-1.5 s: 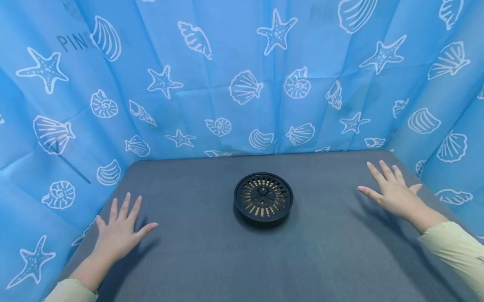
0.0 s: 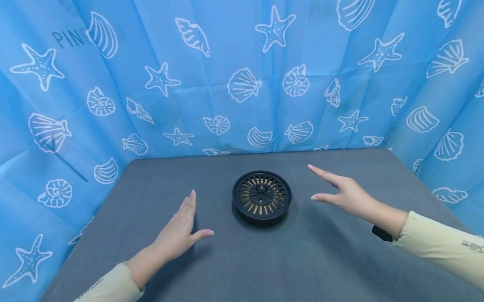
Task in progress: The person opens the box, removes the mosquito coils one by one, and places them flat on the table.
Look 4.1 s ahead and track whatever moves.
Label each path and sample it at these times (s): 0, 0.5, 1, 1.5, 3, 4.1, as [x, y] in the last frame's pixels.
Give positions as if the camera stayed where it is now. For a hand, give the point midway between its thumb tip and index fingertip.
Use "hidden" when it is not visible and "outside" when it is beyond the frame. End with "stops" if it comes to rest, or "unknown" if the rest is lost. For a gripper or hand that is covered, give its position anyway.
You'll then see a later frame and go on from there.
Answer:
left hand: [208, 212] [222, 209] [234, 206] [242, 202] unknown
right hand: [314, 182] [298, 182] [283, 182] [270, 186] [262, 190] [262, 191]

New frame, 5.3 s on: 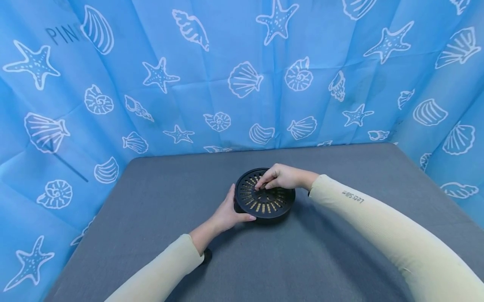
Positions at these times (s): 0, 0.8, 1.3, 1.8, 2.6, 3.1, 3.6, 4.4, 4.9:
black slotted round lid: [265, 193] [265, 192] [265, 192] [265, 193] [268, 186] [285, 174] [304, 166] [319, 162] [324, 167]
right hand: [265, 188] [264, 188] [264, 188] [264, 187] [266, 178] [284, 166] [302, 156] [318, 152] [324, 157]

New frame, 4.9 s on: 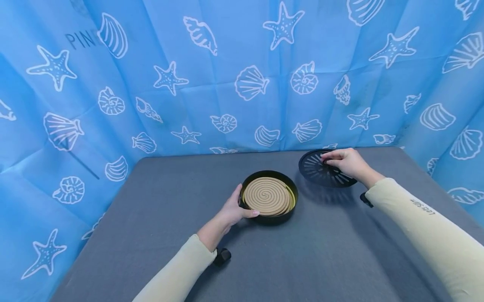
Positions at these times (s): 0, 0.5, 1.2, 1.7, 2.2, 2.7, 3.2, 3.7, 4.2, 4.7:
black slotted round lid: [328, 169] [328, 175] [327, 181] stops
right hand: [328, 159] [329, 166] [329, 173] [332, 170] [322, 170] [304, 183] [298, 189] stops

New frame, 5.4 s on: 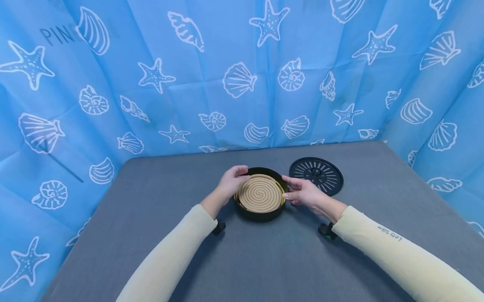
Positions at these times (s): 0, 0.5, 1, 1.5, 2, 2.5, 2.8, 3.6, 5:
tan spiral mosquito coil: [260, 194] [261, 194] [261, 192] [260, 192] [260, 190] [258, 189] [254, 187] [232, 179] [209, 169]
left hand: [253, 171] [256, 168] [255, 165] [254, 176] [255, 183] [251, 181] [247, 179] [222, 175] [201, 168]

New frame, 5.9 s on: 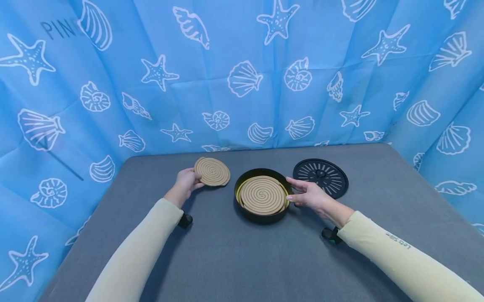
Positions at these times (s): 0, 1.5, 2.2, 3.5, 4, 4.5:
left hand: [204, 171] [191, 175] [203, 179] [228, 190] [239, 187] [246, 186]

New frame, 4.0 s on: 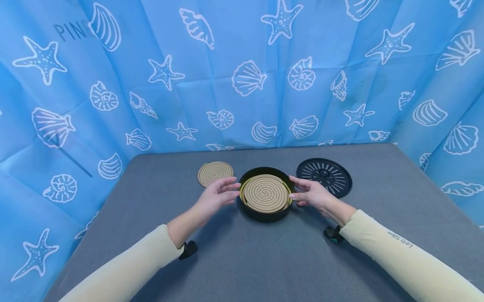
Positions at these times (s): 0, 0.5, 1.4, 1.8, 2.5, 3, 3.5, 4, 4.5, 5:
tan spiral mosquito coil: [266, 193] [266, 193] [266, 193] [266, 193] [268, 193] [269, 192] [270, 192] [269, 190] [259, 184] [246, 183]
left hand: [242, 185] [249, 184] [259, 176] [259, 178] [257, 172] [260, 175] [263, 179] [261, 179] [249, 174] [235, 174]

